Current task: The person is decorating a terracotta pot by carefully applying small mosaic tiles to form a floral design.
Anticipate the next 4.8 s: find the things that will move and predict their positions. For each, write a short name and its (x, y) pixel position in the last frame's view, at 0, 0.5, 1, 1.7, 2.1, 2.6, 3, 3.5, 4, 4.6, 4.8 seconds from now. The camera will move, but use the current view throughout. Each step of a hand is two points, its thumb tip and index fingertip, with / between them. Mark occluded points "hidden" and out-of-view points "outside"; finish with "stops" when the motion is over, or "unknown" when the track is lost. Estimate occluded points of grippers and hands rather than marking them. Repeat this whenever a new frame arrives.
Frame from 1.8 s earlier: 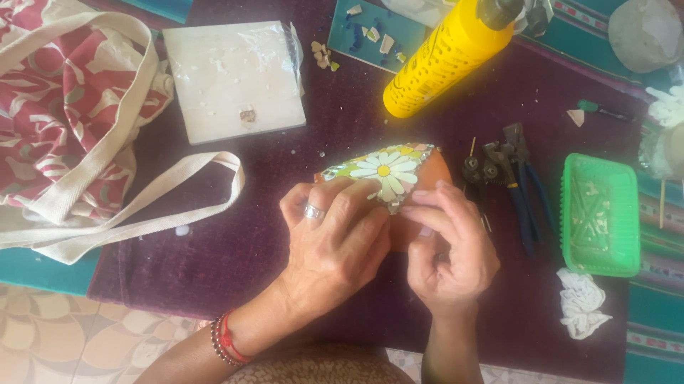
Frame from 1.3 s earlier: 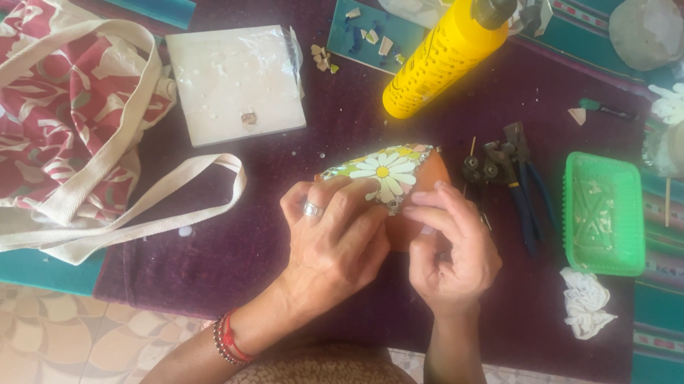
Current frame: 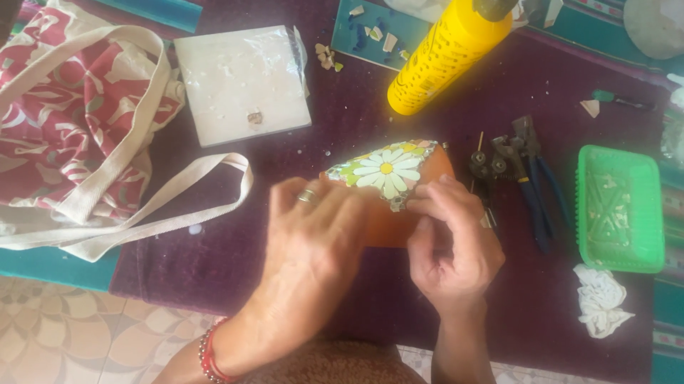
terracotta pot with floral mosaic: (389, 194) (369, 191) (368, 191) (376, 193) (391, 191) (398, 188) (397, 188) (386, 192) (389, 192) (374, 194) (376, 195)
left hand: (352, 210)/(375, 204) (319, 203)/(323, 170) (307, 210)/(322, 170) (312, 211)/(340, 197) (373, 193)/(400, 186) (399, 188)/(403, 195) (395, 194)/(396, 197) (369, 196)/(353, 209) (363, 199)/(369, 222) (389, 270)/(398, 267) (397, 246)/(403, 242)
right hand: (433, 209)/(429, 190) (333, 189)/(334, 193) (337, 185)/(327, 195) (418, 187)/(414, 178) (422, 188)/(417, 181) (417, 192)/(413, 182) (415, 191)/(409, 181) (432, 191)/(428, 173) (424, 194)/(423, 178) stops

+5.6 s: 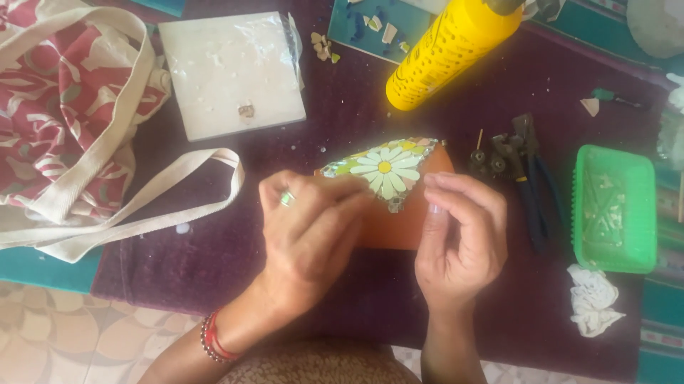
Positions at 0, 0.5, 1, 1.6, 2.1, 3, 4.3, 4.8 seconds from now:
terracotta pot with floral mosaic: (387, 196) (389, 196) (390, 199) (388, 204) (392, 197) (386, 208) (389, 239) (393, 239)
left hand: (357, 200)/(368, 197) (370, 240)/(329, 152) (368, 246)/(324, 153) (347, 268)/(300, 151) (367, 254)/(307, 184) (329, 194)/(335, 172) (370, 200)/(386, 175) (368, 199)/(388, 176)
right hand: (441, 195)/(429, 191) (457, 198)/(468, 188) (446, 209)/(465, 184) (451, 232)/(465, 183) (462, 215)/(457, 177) (464, 200)/(461, 172) (456, 209)/(439, 179) (458, 214)/(441, 191)

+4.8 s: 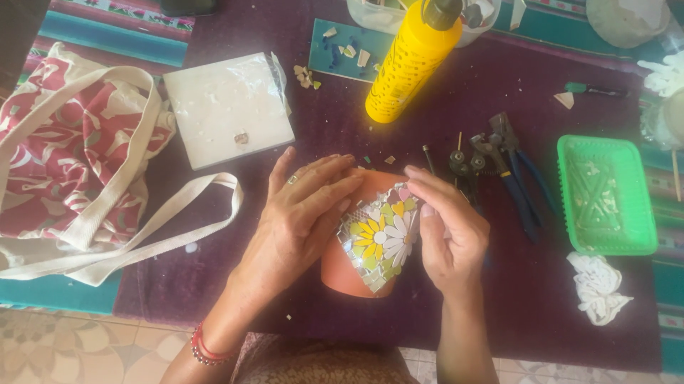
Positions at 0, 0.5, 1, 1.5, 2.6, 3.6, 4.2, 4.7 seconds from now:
left hand: (345, 199)/(359, 177) (355, 208)/(364, 194) (353, 206)/(353, 207) (363, 213)/(356, 212) (357, 212)/(358, 214) (359, 207)/(349, 210) (346, 197)/(354, 210) (351, 205)/(359, 211)
right hand: (427, 204)/(410, 185) (423, 202)/(406, 183) (422, 204)/(416, 174) (421, 204)/(421, 174) (422, 205)/(422, 174) (422, 206)/(423, 172) stops

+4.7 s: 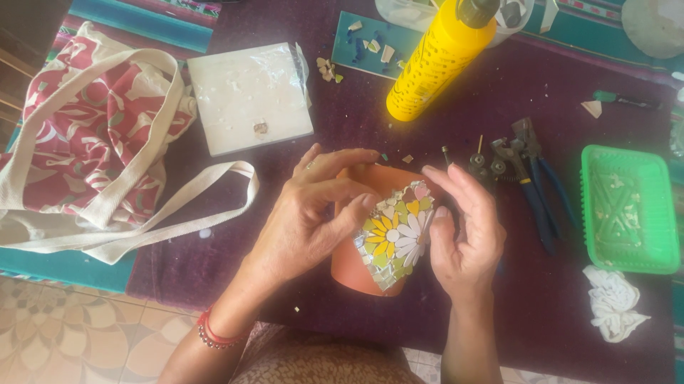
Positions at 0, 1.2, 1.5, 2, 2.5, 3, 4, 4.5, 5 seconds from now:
terracotta pot with floral mosaic: (383, 229) (383, 230) (384, 230) (384, 230) (384, 231) (376, 227) (381, 229) (379, 229) (377, 182)
left hand: (371, 201)/(378, 208) (373, 213)/(386, 206) (356, 209)/(377, 178) (351, 207)/(383, 168) (346, 209)/(372, 164) (282, 186)/(300, 149) (364, 161)/(372, 175) (359, 153)/(361, 168) (348, 97)/(351, 117)
right hand: (441, 208)/(452, 172) (442, 207)/(453, 171) (442, 208)/(453, 172) (442, 208)/(454, 172) (444, 210)/(455, 172) (443, 206)/(458, 172) (447, 191)/(436, 174) (466, 190)/(455, 164) (438, 197)/(433, 178)

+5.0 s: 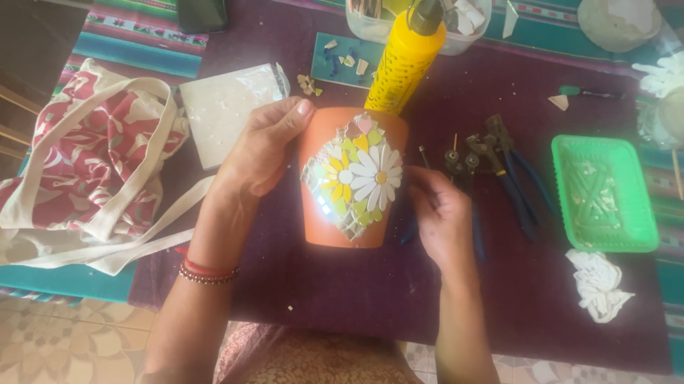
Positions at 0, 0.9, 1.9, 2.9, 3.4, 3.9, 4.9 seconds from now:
terracotta pot with floral mosaic: (351, 177) (362, 179) (357, 214) (351, 217) stops
left hand: (315, 101)/(320, 119) (328, 98)/(331, 119) (337, 141)/(341, 158) (346, 151)/(358, 149) (354, 176)/(356, 167) (362, 177)/(355, 157) (353, 173)/(359, 161)
right hand: (410, 189)/(403, 171) (365, 171)/(361, 161) (410, 160)/(399, 164) (354, 178)/(348, 164) (361, 169)/(352, 162) (361, 161)/(364, 148) (376, 153)/(379, 140)

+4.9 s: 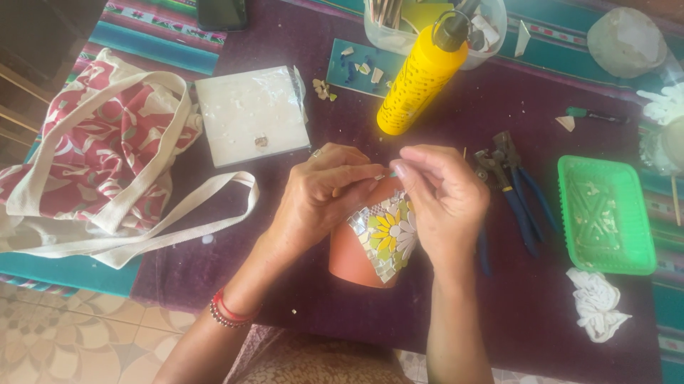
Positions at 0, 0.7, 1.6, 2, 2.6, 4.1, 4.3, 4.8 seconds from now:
terracotta pot with floral mosaic: (372, 226) (376, 227) (406, 241) (406, 241) (391, 217) (415, 226) (411, 226) (401, 222)
left hand: (376, 183)/(383, 172) (376, 182)/(384, 176) (408, 146)/(410, 147) (373, 136)/(384, 131) (348, 118)/(354, 112) (447, 125)/(457, 119) (449, 127)/(460, 123) (440, 121)/(451, 118)
right hand: (399, 164)/(404, 152) (417, 162)/(414, 148) (428, 114)/(468, 86) (429, 118)/(458, 92) (438, 128)/(448, 108) (452, 170)/(444, 168) (445, 176)/(442, 170) (445, 181)/(435, 170)

